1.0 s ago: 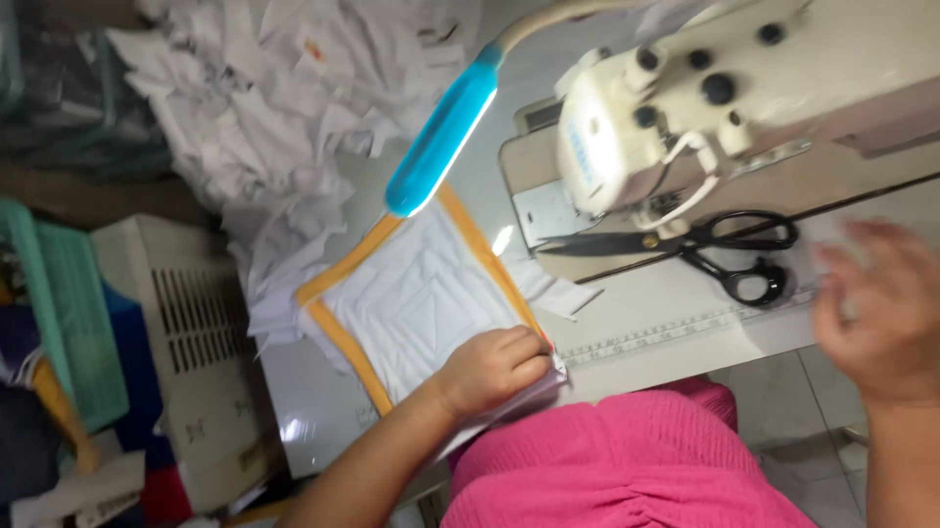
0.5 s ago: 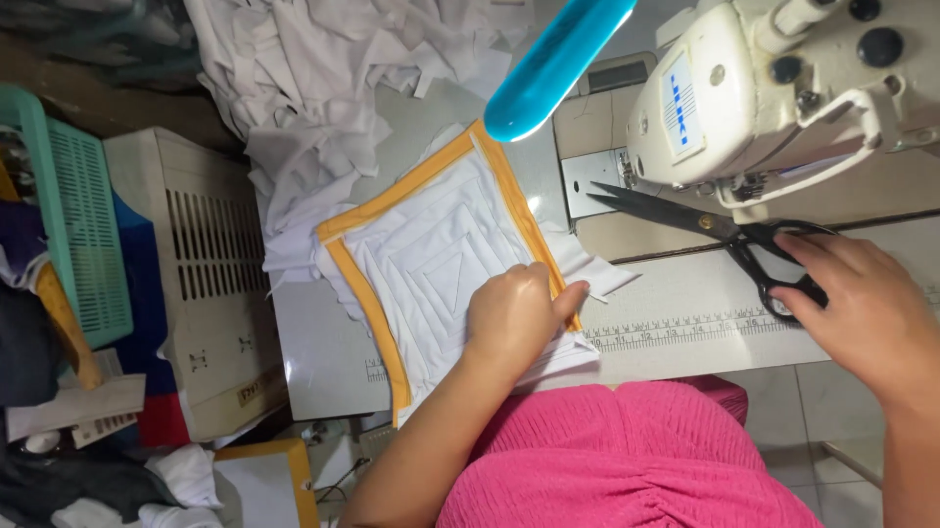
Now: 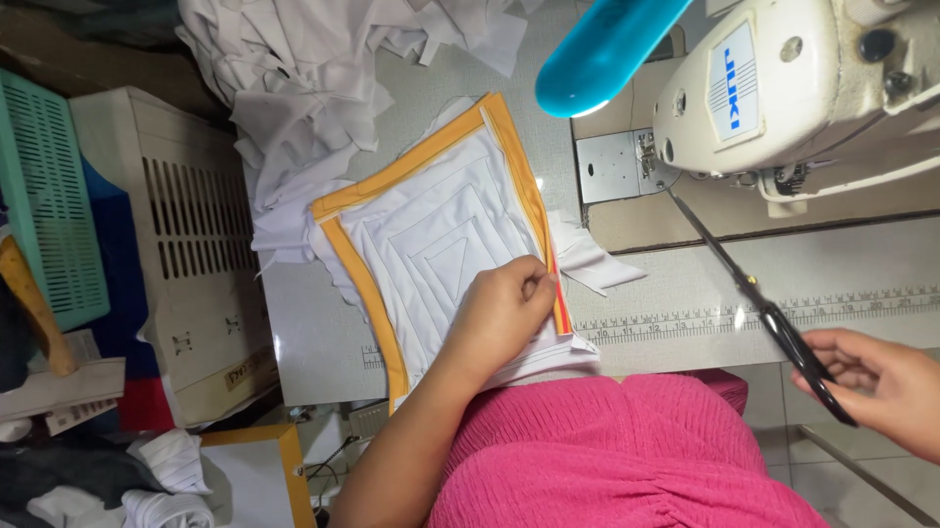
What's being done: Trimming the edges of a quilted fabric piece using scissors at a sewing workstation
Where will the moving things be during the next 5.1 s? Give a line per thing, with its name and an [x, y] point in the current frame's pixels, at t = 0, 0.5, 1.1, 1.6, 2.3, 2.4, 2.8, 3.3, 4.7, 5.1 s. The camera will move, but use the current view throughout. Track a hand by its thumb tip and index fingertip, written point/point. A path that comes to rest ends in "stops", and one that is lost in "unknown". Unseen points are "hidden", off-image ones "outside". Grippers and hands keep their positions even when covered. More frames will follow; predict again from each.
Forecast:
black-handled tailor scissors: [759, 301] [680, 368] [635, 331] [619, 327] [617, 329] [617, 327] [620, 326] [621, 323] [606, 315] [603, 315]
white quilted square with yellow binding: [448, 257] [450, 253] [462, 241] [468, 240] [466, 240] [467, 238] [471, 238] [469, 238] [464, 244] [465, 246]
left hand: [551, 282]/[544, 300] [554, 268]/[563, 279] [563, 255]/[567, 264] [563, 248]/[568, 261] [563, 250]/[569, 262] [564, 250]/[570, 262] [556, 231]/[565, 252] [554, 232]/[563, 253] [544, 239]/[557, 256] [543, 238]/[552, 257]
right hand: [803, 391]/[793, 347] [776, 457]/[713, 437] [688, 408]/[663, 406] [642, 401]/[637, 392] [640, 395]/[629, 395] [639, 394]/[625, 394] [644, 394]/[630, 393] [665, 388]/[628, 387] [624, 378]/[628, 378] [618, 381]/[622, 371]

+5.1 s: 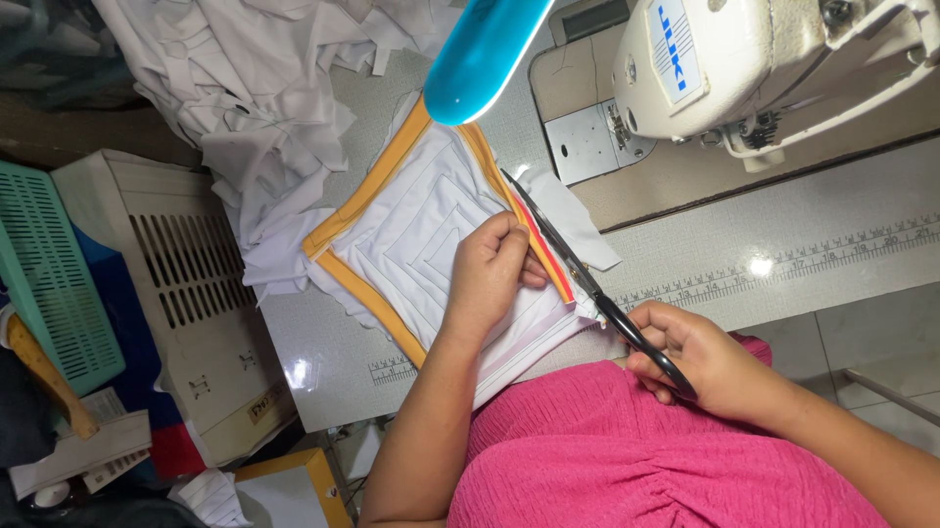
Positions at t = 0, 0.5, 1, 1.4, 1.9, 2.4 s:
black-handled tailor scissors: [599, 296] [629, 288] [685, 281] stops
white quilted square with yellow binding: [444, 251] [433, 266] [446, 275] stops
left hand: [523, 229]/[535, 247] [505, 245]/[523, 259] [590, 240]/[535, 178] [554, 216]/[552, 210] [473, 125]/[470, 127] [578, 264]/[516, 186]
right hand: [625, 361]/[628, 349] [670, 369]/[666, 343] [721, 367]/[705, 326] [729, 374]/[705, 328] [717, 379]/[704, 329] [724, 382]/[702, 331]

